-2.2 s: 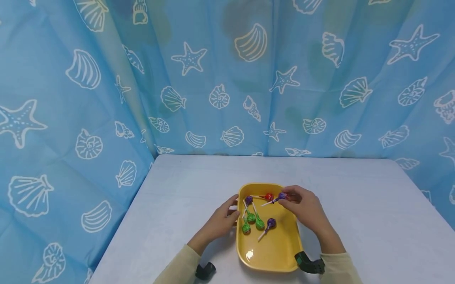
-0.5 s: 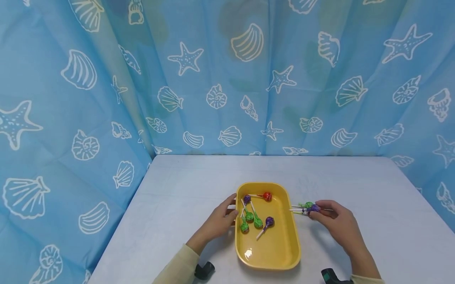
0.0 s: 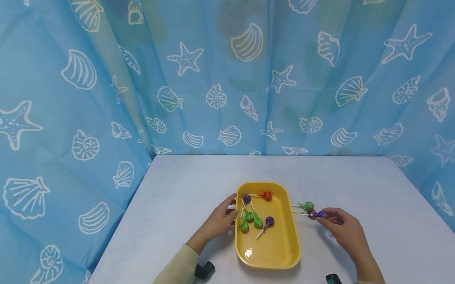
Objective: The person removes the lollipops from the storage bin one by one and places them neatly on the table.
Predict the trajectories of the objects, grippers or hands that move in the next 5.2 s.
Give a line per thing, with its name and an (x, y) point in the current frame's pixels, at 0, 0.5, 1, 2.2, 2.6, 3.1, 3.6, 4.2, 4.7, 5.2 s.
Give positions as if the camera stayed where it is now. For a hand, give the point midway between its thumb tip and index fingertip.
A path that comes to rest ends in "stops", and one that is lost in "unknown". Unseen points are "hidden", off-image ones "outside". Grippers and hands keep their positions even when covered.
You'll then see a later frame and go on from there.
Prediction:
purple lollipop: (321, 215) (316, 222) (314, 223) stops
right hand: (319, 211) (315, 219) (314, 219) (297, 196) (286, 192) (275, 188) (266, 187) (256, 191) (254, 193) (252, 196)

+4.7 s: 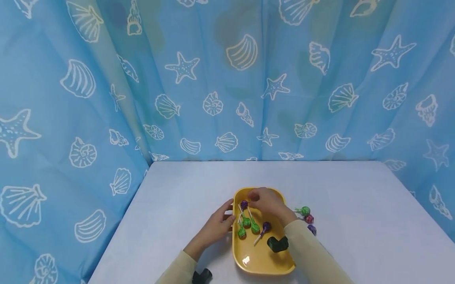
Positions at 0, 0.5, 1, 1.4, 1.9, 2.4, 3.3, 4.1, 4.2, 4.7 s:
purple lollipop: (244, 205) (244, 205) (244, 205) (243, 207) (244, 209) (245, 209) (260, 201) (268, 201) (269, 201) (277, 201)
right hand: (251, 197) (249, 201) (247, 201) (246, 204) (244, 207) (246, 206) (261, 199) (269, 198) (270, 199) (278, 198)

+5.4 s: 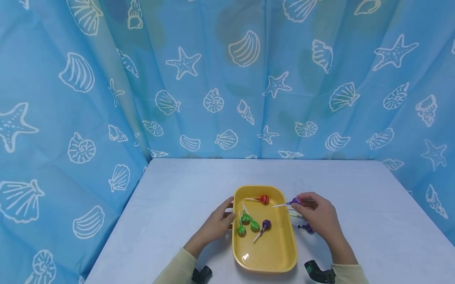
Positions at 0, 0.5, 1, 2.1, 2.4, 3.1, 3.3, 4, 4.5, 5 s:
purple lollipop: (295, 202) (308, 210) (314, 221) (311, 234) (310, 235) stops
right hand: (295, 198) (308, 205) (315, 215) (311, 232) (312, 231) (314, 224) (313, 221) (298, 200) (289, 196) (283, 194)

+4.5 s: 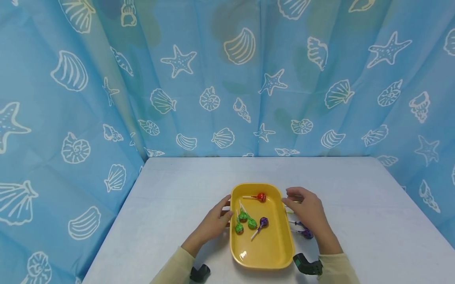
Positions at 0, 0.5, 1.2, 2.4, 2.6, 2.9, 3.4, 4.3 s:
right hand: (286, 193) (279, 191) (268, 192) (260, 201) (259, 202) (260, 201) (257, 201) (255, 201)

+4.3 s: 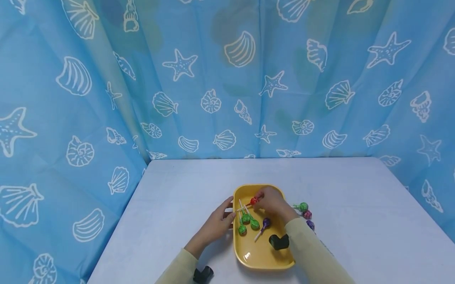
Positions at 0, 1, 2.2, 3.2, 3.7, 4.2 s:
red lollipop: (255, 200) (265, 195) (281, 203) (296, 213) (307, 220) (313, 227)
right hand: (257, 202) (269, 197) (284, 203) (297, 211) (308, 218) (313, 224)

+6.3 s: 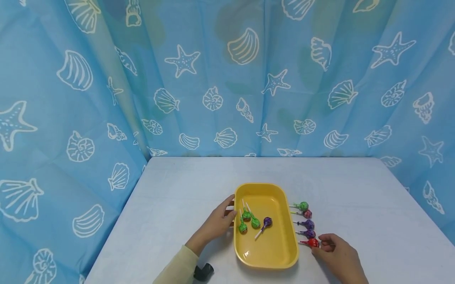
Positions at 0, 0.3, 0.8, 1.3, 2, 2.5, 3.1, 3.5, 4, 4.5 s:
right hand: (316, 240) (319, 234) (309, 219) (291, 207) (277, 200) (268, 203) (264, 212) (268, 216) (265, 219) (261, 220)

